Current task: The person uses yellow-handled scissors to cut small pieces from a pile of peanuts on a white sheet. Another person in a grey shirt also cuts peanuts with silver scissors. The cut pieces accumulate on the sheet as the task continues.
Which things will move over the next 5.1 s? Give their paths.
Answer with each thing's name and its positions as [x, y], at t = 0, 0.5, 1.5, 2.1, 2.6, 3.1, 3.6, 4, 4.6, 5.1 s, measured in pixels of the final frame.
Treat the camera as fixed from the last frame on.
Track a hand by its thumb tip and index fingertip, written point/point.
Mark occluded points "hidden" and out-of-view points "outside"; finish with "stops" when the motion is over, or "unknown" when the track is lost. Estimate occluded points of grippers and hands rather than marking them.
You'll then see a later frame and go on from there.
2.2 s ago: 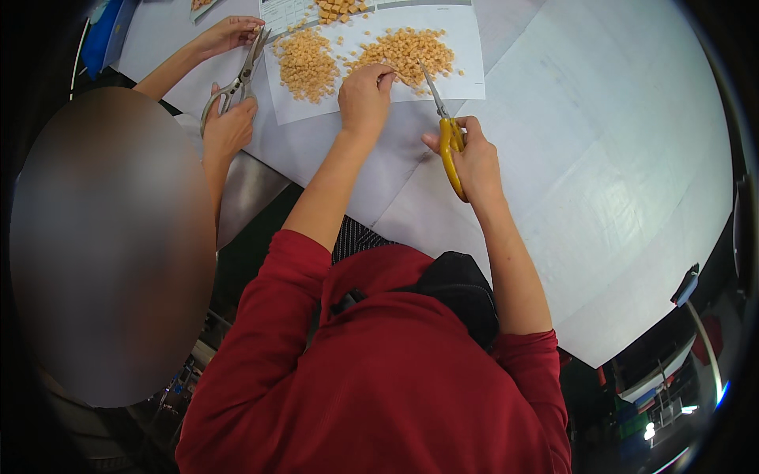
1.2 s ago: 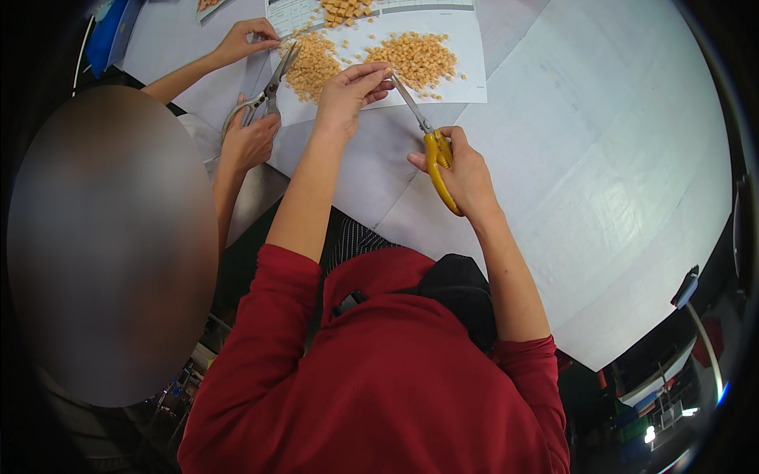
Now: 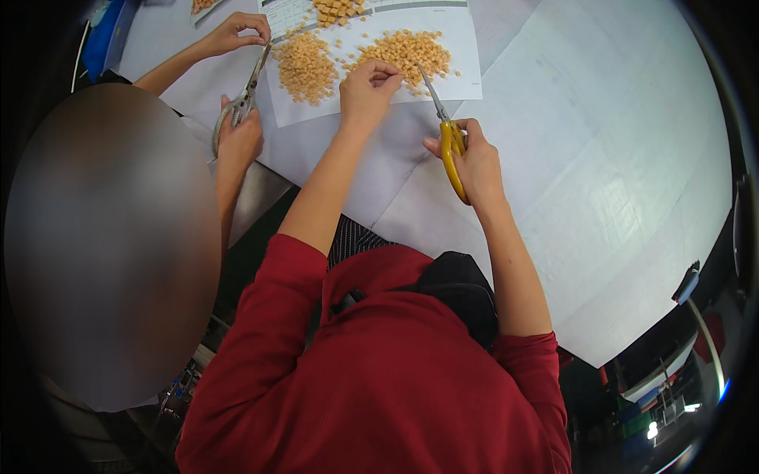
yellow-handled scissors: [448, 133] [433, 137] [474, 143] [490, 147] [487, 130] [487, 129] [485, 167] [498, 202] [460, 198] [405, 137]
left hand: [399, 78]/[396, 73] [383, 69]/[387, 63] [400, 60]/[396, 55] [392, 128]/[393, 142] [378, 190]/[381, 187] [374, 197]/[377, 197] [379, 155]/[383, 151] [341, 42]/[340, 41] [376, 11]/[372, 7] [332, 85]/[331, 80]
right hand: [423, 141]/[457, 132] [409, 150]/[445, 131] [453, 141]/[475, 131] [474, 143]/[484, 138] [453, 128]/[461, 116] [459, 127]/[470, 115] [463, 169]/[482, 160] [477, 200]/[499, 196] [437, 206]/[469, 192] [390, 149]/[418, 131]

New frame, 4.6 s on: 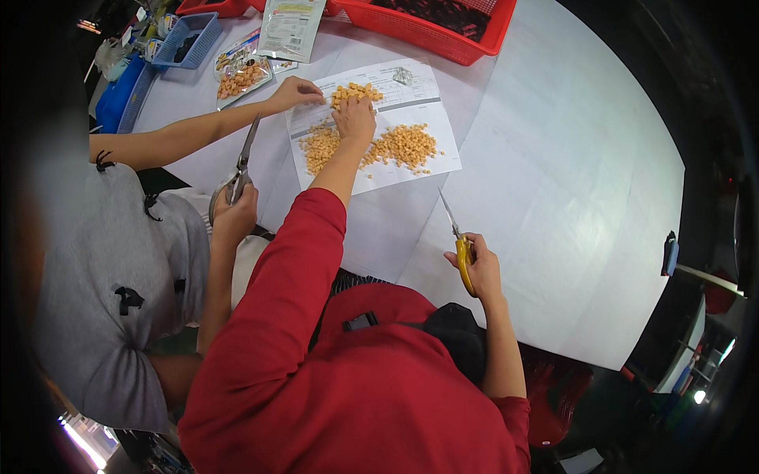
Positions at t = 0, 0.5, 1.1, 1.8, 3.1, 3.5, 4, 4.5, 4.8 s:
yellow-handled scissors: [461, 245] [408, 210] [417, 206] [415, 222] [409, 209] [407, 209] [411, 211] stops
small peanut piece: hidden [348, 175] [365, 175] [376, 172] [380, 167] [378, 168] [377, 164] [381, 165] [385, 167]
left hand: [370, 111]/[367, 107] [345, 174]/[342, 170] [360, 179]/[361, 176] [373, 180]/[372, 171] [376, 169]/[374, 167] [375, 166]/[373, 167] [371, 165]/[372, 164] [376, 167]/[378, 165] [383, 171]/[383, 168]
right hand: [446, 255]/[466, 240] [399, 220]/[416, 204] [401, 220]/[420, 202] [398, 239]/[423, 213] [394, 221]/[417, 208] [391, 219]/[415, 208] [394, 224]/[420, 205] stops

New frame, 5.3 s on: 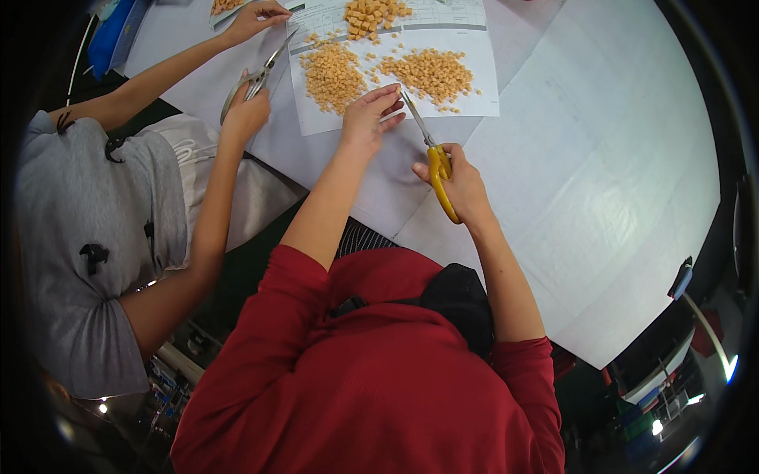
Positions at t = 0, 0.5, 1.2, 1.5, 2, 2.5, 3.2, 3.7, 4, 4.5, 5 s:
yellow-handled scissors: [434, 155] [437, 153] [458, 151] [452, 155] [441, 159] [439, 157] [449, 150] [441, 152] [434, 156] stops
left hand: [393, 94]/[396, 87] [395, 94]/[399, 78] [394, 86]/[393, 82] [408, 105]/[404, 102] [403, 89]/[402, 85] [405, 94]/[405, 90] [404, 82]/[404, 73] [402, 82]/[402, 83] [394, 89]/[398, 91] [395, 93]/[398, 93] [400, 100]/[401, 96]
right hand: [411, 167]/[442, 155] [416, 165]/[443, 153] [434, 157]/[463, 153] [429, 161]/[458, 156] [419, 170]/[452, 153] [418, 169]/[452, 152] [428, 156]/[458, 152] [416, 161]/[450, 150] [412, 167]/[445, 150] stops

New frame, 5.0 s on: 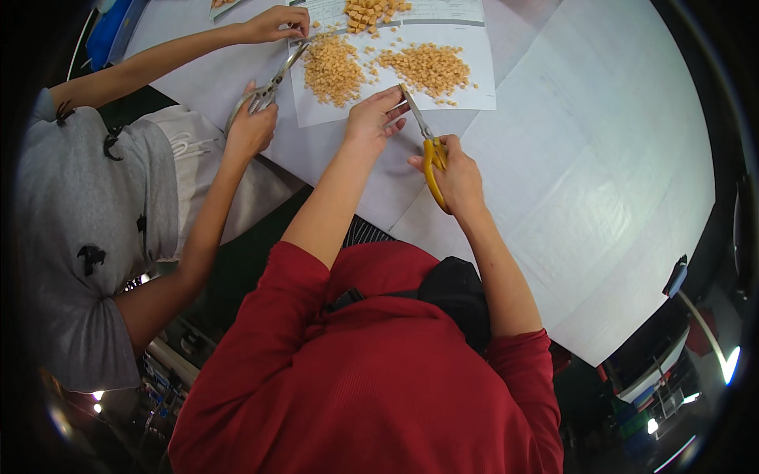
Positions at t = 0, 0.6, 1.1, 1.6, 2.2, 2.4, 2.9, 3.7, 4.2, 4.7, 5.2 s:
yellow-handled scissors: [429, 148] [429, 149] [432, 144] [448, 142] [434, 152] [433, 152] [435, 150] [449, 132] [433, 139] [430, 149] [428, 148]
small peanut piece: hidden hidden hidden hidden hidden hidden hidden hidden [403, 70] [398, 80] [399, 92]
left hand: [397, 93]/[399, 90] [397, 91]/[396, 82] [395, 87]/[387, 71] [406, 95]/[402, 91] [396, 90]/[395, 72] [398, 91]/[398, 70] [404, 90]/[404, 67] [382, 28]/[376, 20] [397, 74]/[397, 68] [388, 85]/[392, 79] [393, 94]/[392, 93]
right hand: [408, 158]/[440, 146] [407, 160]/[440, 148] [411, 155]/[444, 142] [427, 151]/[459, 144] [412, 166]/[448, 147] [411, 164]/[445, 148] [412, 160]/[447, 149] [432, 138]/[459, 133] [409, 150]/[445, 134] [406, 162]/[441, 144] [408, 158]/[437, 148]

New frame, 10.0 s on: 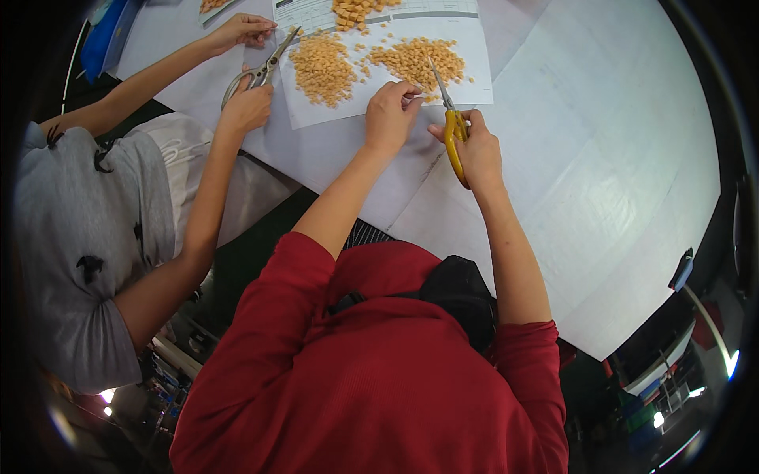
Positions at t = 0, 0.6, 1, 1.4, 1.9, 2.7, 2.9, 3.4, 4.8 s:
yellow-handled scissors: [452, 121] [437, 137] [429, 138] [423, 139] [421, 140] [446, 132] [447, 131] [424, 133] [436, 130]
left hand: [418, 99]/[416, 91] [395, 72]/[398, 73] [388, 72]/[391, 73] [388, 82]/[388, 81] [380, 81]/[384, 75] [390, 73]/[386, 64] [395, 71]/[389, 64] [385, 64]/[388, 61] [371, 32]/[363, 25]
right hand: [428, 127]/[463, 123] [413, 148]/[449, 132] [405, 151]/[441, 135] [400, 150]/[435, 140] [398, 153]/[432, 139] [423, 137]/[456, 134] [424, 136]/[457, 132] [399, 144]/[437, 128] [416, 141]/[448, 129]

